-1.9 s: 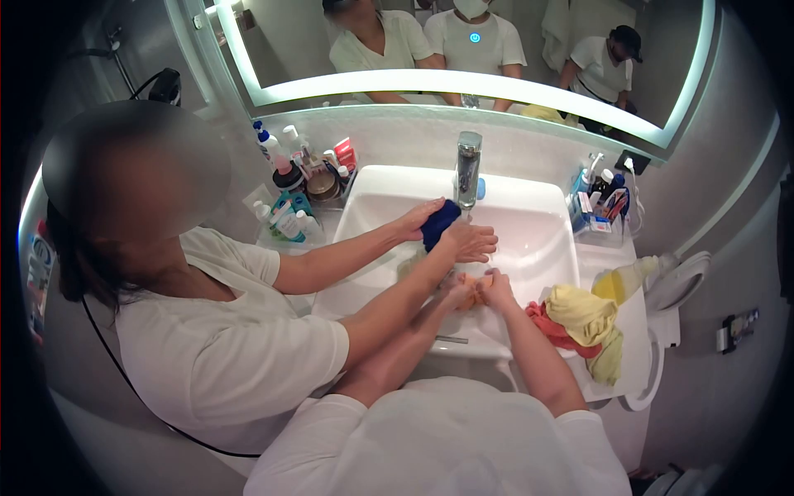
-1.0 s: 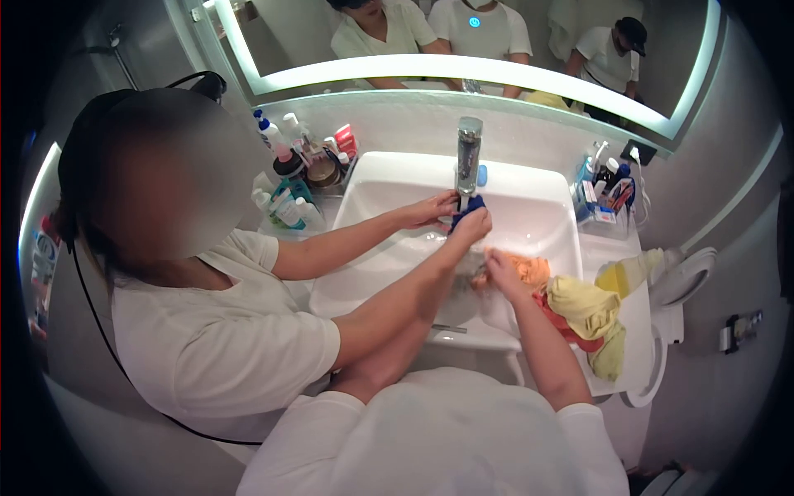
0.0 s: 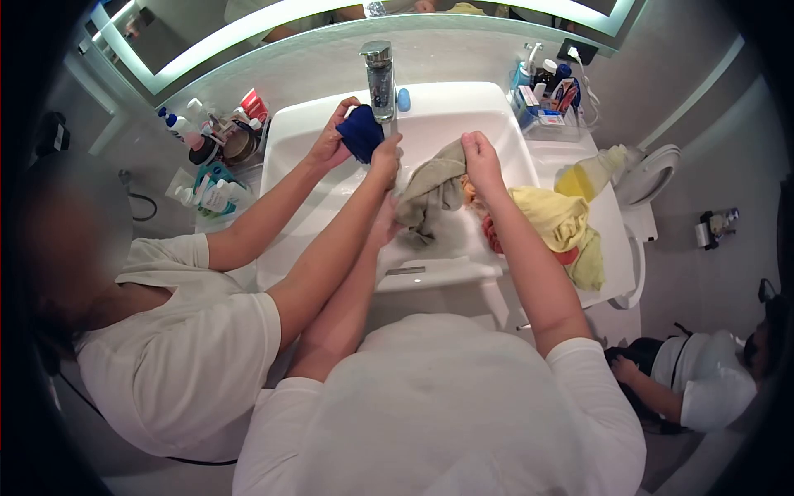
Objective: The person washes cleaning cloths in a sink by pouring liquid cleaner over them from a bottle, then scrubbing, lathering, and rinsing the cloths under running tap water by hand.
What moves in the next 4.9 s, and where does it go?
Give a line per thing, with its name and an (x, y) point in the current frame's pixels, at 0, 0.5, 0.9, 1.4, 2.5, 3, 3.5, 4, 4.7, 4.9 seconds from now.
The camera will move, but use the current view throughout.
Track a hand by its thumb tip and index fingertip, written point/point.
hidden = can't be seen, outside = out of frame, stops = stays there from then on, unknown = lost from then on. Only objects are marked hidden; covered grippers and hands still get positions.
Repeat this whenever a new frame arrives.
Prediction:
gray-green cloth: (429, 192) (421, 197) (404, 212) (422, 212) (416, 217) (398, 227) (429, 219) (419, 200) (415, 212) (429, 214)
left hand: (393, 133)/(398, 131) (382, 115)/(400, 114) (385, 149)/(405, 149) (411, 210)/(405, 209) (389, 140)/(404, 151) (386, 207)/(401, 213) (388, 137)/(412, 137) (396, 191)/(413, 186) (408, 193)/(410, 190) (403, 199)/(396, 195)
right hand: (459, 137)/(461, 147) (435, 201)/(436, 180) (384, 209)/(395, 204) (438, 223)/(435, 186) (429, 225)/(410, 202) (389, 238)/(394, 219) (431, 187)/(439, 170) (439, 210)/(431, 175) (405, 196)/(415, 184) (445, 193)/(454, 173)

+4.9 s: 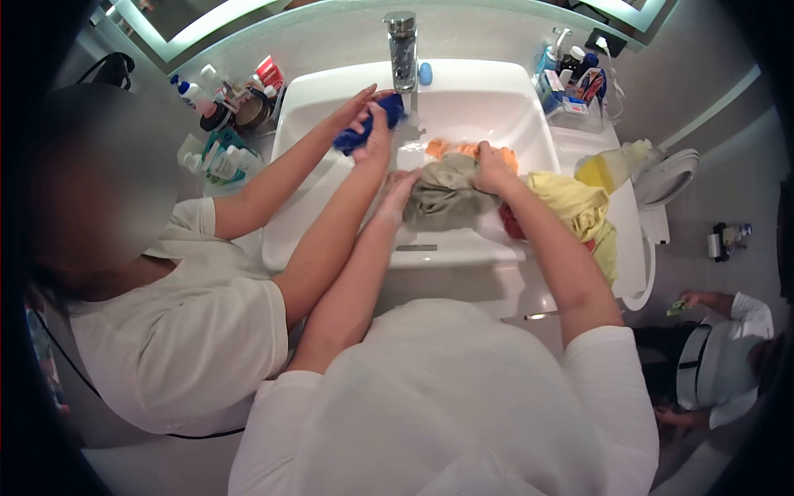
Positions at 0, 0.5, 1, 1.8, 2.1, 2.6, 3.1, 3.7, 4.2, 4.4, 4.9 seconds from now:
gray-green cloth: (445, 191) (431, 178) (423, 174) (415, 183) (427, 175) (407, 149) (408, 152) (414, 142) (391, 127) (402, 131) (399, 133)
left hand: (419, 174)/(412, 170) (383, 150)/(393, 148) (402, 183)/(398, 175) (401, 150)/(413, 149) (393, 129)/(413, 131) (377, 124)/(405, 128) (391, 129)/(404, 133) (389, 115)/(406, 116) (378, 113)/(390, 113) (386, 108)/(391, 113) (380, 109)/(397, 117)
right hand: (463, 171)/(473, 151) (444, 155)/(442, 152) (424, 190)/(431, 165) (400, 145)/(410, 156) (425, 137)/(430, 136) (395, 126)/(404, 113) (401, 122)/(413, 111) (426, 118)/(428, 116) (389, 100)/(393, 106) (404, 100)/(405, 108) (392, 105)/(401, 102)

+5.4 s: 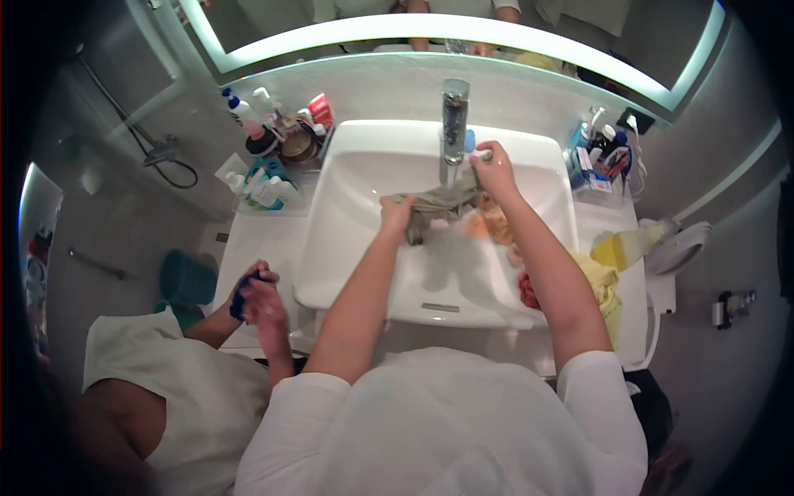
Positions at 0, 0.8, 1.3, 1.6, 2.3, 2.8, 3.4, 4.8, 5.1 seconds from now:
gray-green cloth: (439, 205) (462, 196) (437, 200) (457, 194) (438, 198) (451, 209) (444, 200) (439, 193) (418, 219)
left hand: (414, 197)/(395, 194) (450, 172)/(458, 167) (421, 176)/(440, 186) (441, 171)/(450, 171) (422, 178)/(422, 170) (450, 178)/(453, 175) (426, 194)/(433, 167) (400, 200)/(397, 192) (419, 183)/(440, 188)
right hand: (472, 159)/(479, 150) (493, 190)/(467, 189) (433, 182)/(437, 174) (475, 174)/(466, 173) (445, 176)/(446, 174) (439, 169)/(438, 172) (470, 161)/(472, 162) (453, 181)/(458, 166) (412, 219)/(408, 189)

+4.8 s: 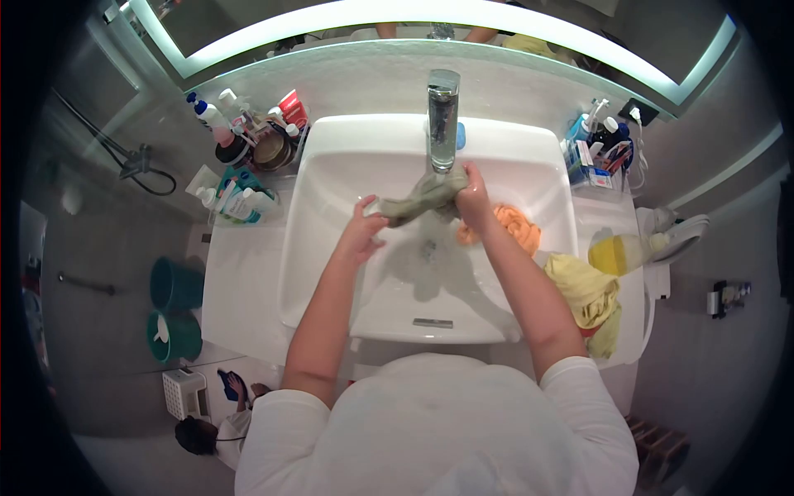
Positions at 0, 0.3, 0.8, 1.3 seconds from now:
gray-green cloth: (427, 198) (405, 232) (444, 208) (411, 206)
left hand: (384, 209)/(380, 198) (404, 189)/(427, 193) (427, 183)/(433, 189) (388, 188)/(404, 181)
right hand: (442, 185)/(448, 167) (399, 236)/(392, 204) (458, 189)/(450, 186) (439, 191)/(423, 189)

